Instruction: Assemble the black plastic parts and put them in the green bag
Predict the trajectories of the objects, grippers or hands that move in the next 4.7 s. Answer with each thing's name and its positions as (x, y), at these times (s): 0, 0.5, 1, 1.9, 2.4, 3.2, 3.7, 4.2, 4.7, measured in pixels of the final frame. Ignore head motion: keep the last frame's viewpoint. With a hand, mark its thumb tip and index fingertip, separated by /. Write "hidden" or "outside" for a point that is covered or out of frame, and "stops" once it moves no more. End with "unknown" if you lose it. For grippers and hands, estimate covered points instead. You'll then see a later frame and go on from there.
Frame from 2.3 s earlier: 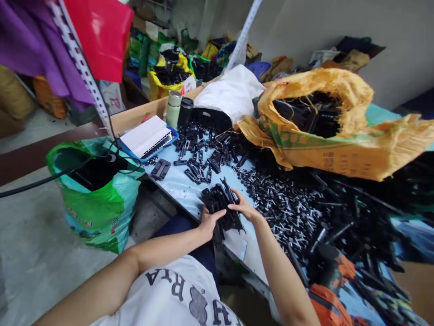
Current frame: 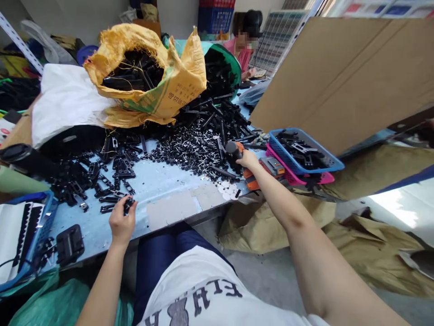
orange cordless drill: (243, 163) (261, 158) stops
short black slotted plastic link: (128, 205) (166, 200) (164, 200) (163, 203) (165, 204) (151, 206) (157, 203) (162, 207) hidden
long black plastic channel: hidden hidden hidden (144, 141) (167, 166) (170, 206) (169, 201) (175, 212) (161, 210)
left hand: (136, 202)/(130, 197) (170, 201)/(168, 195) (166, 202)/(166, 195) (163, 207)/(163, 199) (164, 208)/(164, 200) (153, 211)/(152, 199) (156, 203)/(155, 193) (169, 212)/(172, 198) (174, 207)/(173, 199)
right hand: (238, 161)/(242, 154) (250, 153)/(255, 148) (255, 151)/(264, 147) (141, 144)/(144, 141) (160, 164)/(162, 166) (159, 204)/(155, 192) (163, 209)/(157, 190) (203, 156)/(202, 152) (193, 192)/(195, 185)

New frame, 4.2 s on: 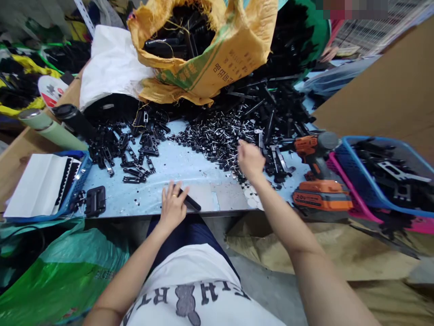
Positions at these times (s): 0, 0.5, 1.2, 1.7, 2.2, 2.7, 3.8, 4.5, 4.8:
long black plastic channel: (190, 201) (176, 195) (174, 195) (174, 196) (175, 187) (175, 191) (176, 198) (187, 192) (187, 191)
black forked plastic arm: hidden (211, 184) (204, 197) (204, 198) (205, 194) (206, 191) (205, 194) (212, 194) (212, 194)
left hand: (184, 201)/(190, 187) (190, 197)/(191, 188) (195, 208)/(189, 189) (194, 206)/(189, 187) (222, 186)/(217, 168) (212, 194)/(207, 173) (199, 207)/(193, 191) (172, 149)/(173, 149) (170, 189)/(169, 190)
right hand: (237, 150)/(237, 144) (215, 187)/(219, 180) (200, 202)/(204, 197) (200, 201)/(204, 195) (203, 191)/(199, 187) (203, 195)/(204, 191) (202, 198)/(207, 193) (220, 143)/(221, 136) (218, 141)/(218, 139)

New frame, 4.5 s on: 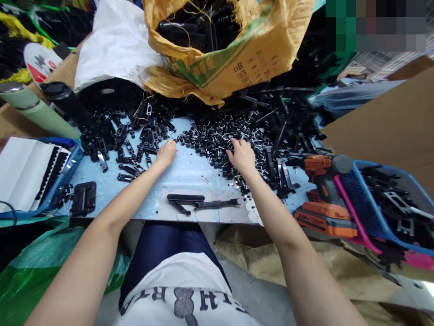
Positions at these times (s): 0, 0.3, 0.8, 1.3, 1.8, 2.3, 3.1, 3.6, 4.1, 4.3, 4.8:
short black slotted plastic link: (179, 207) (179, 206) (181, 205) (180, 206) (190, 200) hidden hidden hidden hidden hidden hidden
left hand: (175, 149)/(176, 149) (170, 194)/(169, 196) (174, 196)/(173, 193) (171, 200)/(172, 195) (203, 211)/(200, 196) (204, 214)/(200, 197) (201, 213)/(201, 198) (198, 213)/(197, 202) (178, 206)/(176, 210) (177, 207)/(176, 210) (175, 209)/(171, 212)
right hand: (229, 150)/(230, 142) (226, 147)/(226, 144) (204, 186)/(214, 188) (194, 195)/(202, 198) (206, 211)/(203, 196) (209, 211)/(202, 199) (207, 211)/(203, 198) (207, 214)/(202, 198) (174, 204)/(165, 195) (174, 200)/(165, 192) (169, 202)/(164, 193)

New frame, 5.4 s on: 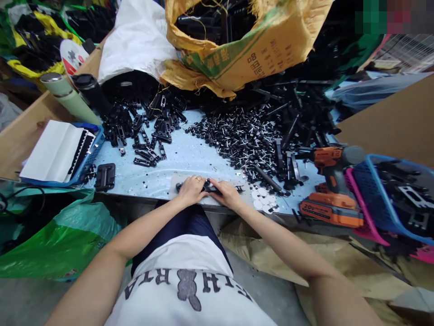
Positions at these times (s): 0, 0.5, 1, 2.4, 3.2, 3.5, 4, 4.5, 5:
long black plastic channel: (195, 187) (194, 186) (196, 190) (188, 152) stops
black forked plastic arm: (224, 190) (221, 190) (215, 196) (189, 157) stops
short black slotted plastic link: hidden hidden hidden (154, 133) hidden hidden (192, 181) (193, 180) (198, 178)
long black plastic channel: hidden hidden hidden (198, 129) (203, 186) (205, 184) (209, 191) (210, 187) (207, 182)
left hand: (209, 193)/(207, 180) (210, 198)/(207, 185) (198, 181)/(191, 186) (158, 123)/(151, 123) (193, 196)/(193, 179) (190, 191)/(191, 177) (197, 182)/(199, 172) (198, 181)/(201, 171) (198, 178)/(200, 165)
right hand: (212, 194)/(210, 179) (215, 196)/(208, 186) (219, 199)/(227, 197) (195, 133)/(198, 130) (201, 190)/(198, 179) (198, 189)/(196, 179) (203, 183)/(197, 170) (208, 176)/(204, 164) (206, 179)/(204, 162)

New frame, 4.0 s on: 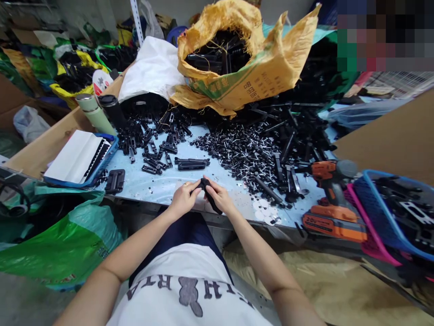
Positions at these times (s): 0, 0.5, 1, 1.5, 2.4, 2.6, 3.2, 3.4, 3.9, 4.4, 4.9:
short black slotted plastic link: (195, 187) (196, 186) (201, 184) (189, 195) (182, 195) (182, 194) hidden hidden hidden (189, 199) (189, 199)
long black plastic channel: (211, 197) (212, 193) (209, 187) (202, 193) (194, 189) (194, 190) (191, 191) (189, 192) (190, 191) (197, 191) (197, 191)
black forked plastic arm: hidden hidden hidden hidden (227, 181) (223, 199) (218, 202) (216, 202) (216, 196) (225, 199) (225, 199)
left hand: (199, 188)/(202, 179) (200, 186)/(203, 177) (201, 182)/(203, 171) (191, 190)/(184, 178) (213, 178)/(212, 182) (217, 196)/(217, 192) (211, 209)/(207, 192) (210, 209)/(205, 192) (210, 203)/(206, 190) (206, 150)/(204, 145) (182, 164)/(182, 165)
right hand: (205, 188)/(200, 177) (210, 182)/(207, 172) (208, 184)/(206, 169) (241, 167)/(244, 157) (226, 190)/(223, 195) (222, 206)/(220, 204) (215, 206)/(219, 204) (216, 204)/(219, 202) (217, 199)/(220, 197) (240, 159)/(243, 152) (235, 152)/(234, 152)

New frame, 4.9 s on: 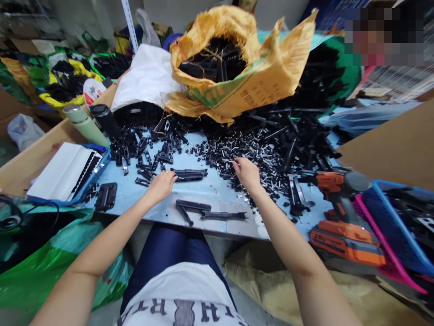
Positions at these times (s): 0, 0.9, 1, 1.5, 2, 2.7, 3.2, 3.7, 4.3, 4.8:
short black slotted plastic link: (184, 216) (184, 215) (184, 216) (185, 216) (195, 212) hidden hidden hidden hidden hidden
long black plastic channel: (193, 206) (193, 206) (194, 207) (193, 206) (197, 207) (199, 211) (188, 164) stops
black forked plastic arm: (224, 216) (223, 217) (223, 218) (223, 217) (220, 215) (214, 219) (195, 167) (190, 169) stops
long black plastic channel: hidden hidden hidden hidden hidden hidden hidden (199, 178) (209, 209) (215, 205)
short black slotted plastic link: hidden hidden hidden hidden hidden hidden hidden (166, 156) (162, 162) (185, 198)
left hand: (176, 179)/(176, 179) (173, 203)/(177, 197) (175, 204)/(178, 198) (177, 211)/(181, 200) (201, 216)/(201, 202) (208, 238)/(211, 205) (193, 177)/(191, 164) (166, 150)/(164, 151) (193, 163)/(191, 157) (190, 203)/(184, 205)
right hand: (233, 164)/(232, 163) (210, 215)/(207, 204) (208, 218)/(205, 204) (204, 215)/(200, 202) (212, 219)/(214, 206) (202, 192)/(199, 185) (206, 133)/(208, 132) (217, 188)/(207, 182) (197, 213)/(195, 201) (206, 208)/(207, 197)

